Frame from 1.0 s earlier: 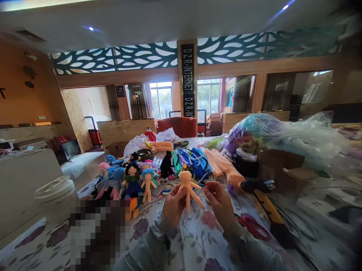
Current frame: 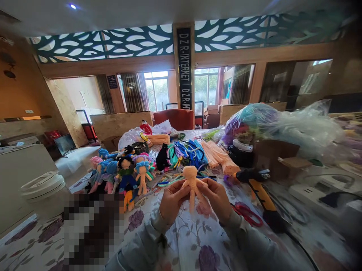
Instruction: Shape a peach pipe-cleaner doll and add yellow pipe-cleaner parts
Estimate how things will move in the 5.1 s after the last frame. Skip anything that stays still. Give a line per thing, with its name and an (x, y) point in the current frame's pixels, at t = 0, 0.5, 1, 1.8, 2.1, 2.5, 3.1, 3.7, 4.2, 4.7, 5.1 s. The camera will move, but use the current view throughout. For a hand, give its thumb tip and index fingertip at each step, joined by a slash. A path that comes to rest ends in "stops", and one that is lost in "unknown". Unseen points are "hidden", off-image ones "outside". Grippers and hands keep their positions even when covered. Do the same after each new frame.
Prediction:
peach pipe-cleaner doll: (192, 184) (191, 183) (197, 182) (196, 185) (196, 185) (193, 187) (188, 184) (185, 186) (184, 186) (185, 186) (187, 189)
left hand: (191, 187)/(191, 182) (188, 187)/(186, 183) (184, 183)/(187, 181) (184, 183)/(191, 189) (185, 185)/(192, 189) (195, 194)/(196, 192) (191, 189)/(193, 187) (189, 187)/(189, 188) (188, 187)/(187, 188) (187, 187)/(188, 188) (191, 190)/(192, 191)
right hand: (198, 182)/(198, 190) (207, 178)/(199, 190) (200, 182)/(200, 187) (199, 182)/(199, 188) (199, 182)/(198, 187) (197, 184)/(194, 188) (192, 192)/(195, 195) (195, 188)/(197, 195) (198, 188)/(200, 191) (198, 191)/(201, 195) (196, 191)/(199, 199)

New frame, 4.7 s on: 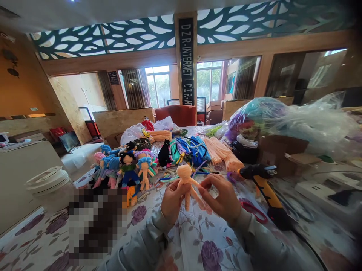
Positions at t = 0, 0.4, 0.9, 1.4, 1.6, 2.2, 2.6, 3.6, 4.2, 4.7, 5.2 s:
peach pipe-cleaner doll: (187, 182) (189, 185) (195, 185) (196, 186) (195, 186) (198, 186) (198, 186) (200, 182) (201, 181) (197, 183) (191, 179)
left hand: (189, 183)/(189, 184) (193, 186)/(193, 186) (192, 183)/(193, 187) (189, 183)/(195, 187) (190, 186)/(195, 190) (194, 185)/(196, 191) (193, 184)/(195, 192) (194, 187)/(193, 191) (192, 185)/(191, 184) (198, 192)/(197, 192) (193, 186)/(192, 189)
right hand: (200, 187)/(203, 191) (198, 187)/(201, 195) (198, 182)/(198, 186) (197, 184)/(198, 188) (197, 184)/(199, 189) (198, 181)/(198, 188) (199, 181)/(200, 188) (201, 178)/(202, 184) (202, 177)/(201, 182) (199, 179)/(197, 184) (193, 187)/(194, 190)

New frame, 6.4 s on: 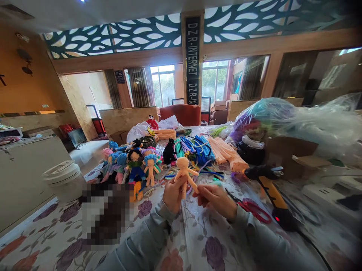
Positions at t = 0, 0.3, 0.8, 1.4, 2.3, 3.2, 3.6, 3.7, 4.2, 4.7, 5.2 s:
peach pipe-cleaner doll: (184, 174) (185, 174) (190, 176) (184, 178) (187, 178) (196, 182) (201, 185) (200, 184) (201, 190) (199, 192) (199, 194)
left hand: (188, 175)/(186, 179) (189, 176)/(187, 180) (193, 180)/(191, 183) (196, 184)/(193, 183) (198, 185)/(195, 184) (201, 187)/(202, 184) (207, 192)/(209, 189) (207, 191)/(208, 190) (194, 180)/(205, 187) (191, 175)/(203, 181) (194, 179)/(203, 182)
right hand: (198, 185)/(194, 199) (196, 191)/(196, 202) (195, 188)/(193, 197) (197, 189)/(199, 192) (196, 188)/(201, 194) (198, 193)/(198, 174) (199, 192)/(198, 180) (200, 191)/(198, 178) (205, 181)/(199, 175) (202, 182)/(195, 178) (203, 184)/(196, 181)

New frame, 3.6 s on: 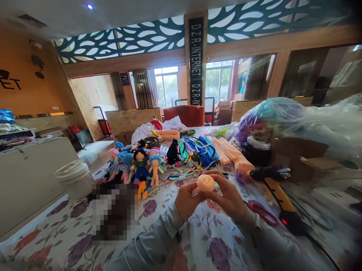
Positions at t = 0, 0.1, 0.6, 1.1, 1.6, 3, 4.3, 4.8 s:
peach pipe-cleaner doll: (206, 185) (205, 184) (205, 190) (204, 192) (204, 194) (205, 193) (209, 194) (195, 183)
left hand: (212, 192)/(214, 189) (211, 192)/(212, 190) (198, 180)/(209, 187) (195, 175)/(207, 181) (198, 178)/(208, 182) (200, 181)/(207, 185) (206, 192)/(211, 190) (198, 181)/(199, 183)
right hand: (203, 192)/(202, 180) (205, 191)/(202, 178) (210, 181)/(203, 176) (207, 182)/(200, 178) (207, 184)/(201, 181) (208, 183)/(200, 178) (211, 181)/(202, 178) (203, 185)/(199, 183)

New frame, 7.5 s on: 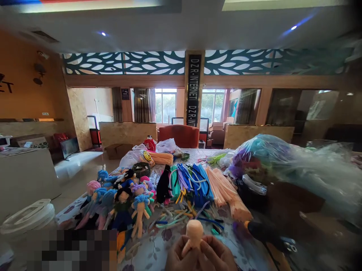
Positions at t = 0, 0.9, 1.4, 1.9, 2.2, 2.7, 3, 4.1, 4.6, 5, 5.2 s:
peach pipe-cleaner doll: (195, 241) (197, 251) (202, 267) (198, 267) (199, 269) (200, 270) (200, 270) (199, 270) outside stops
left hand: (199, 245)/(196, 248) (194, 251)/(199, 247) (201, 256)/(206, 263) (195, 247)/(204, 255) (197, 252)/(209, 258) (199, 253)/(209, 262) (199, 257)/(209, 262) (196, 257)/(205, 267) (197, 260)/(207, 269) unknown
right hand: (204, 243)/(200, 250) (211, 238)/(200, 234) (208, 252)/(199, 235) (206, 255)/(197, 236) (205, 256)/(196, 239) (206, 258)/(198, 241) (206, 261)/(197, 241) (204, 261)/(196, 244) (206, 263)/(197, 241) (206, 266)/(198, 244) (206, 265)/(198, 245)

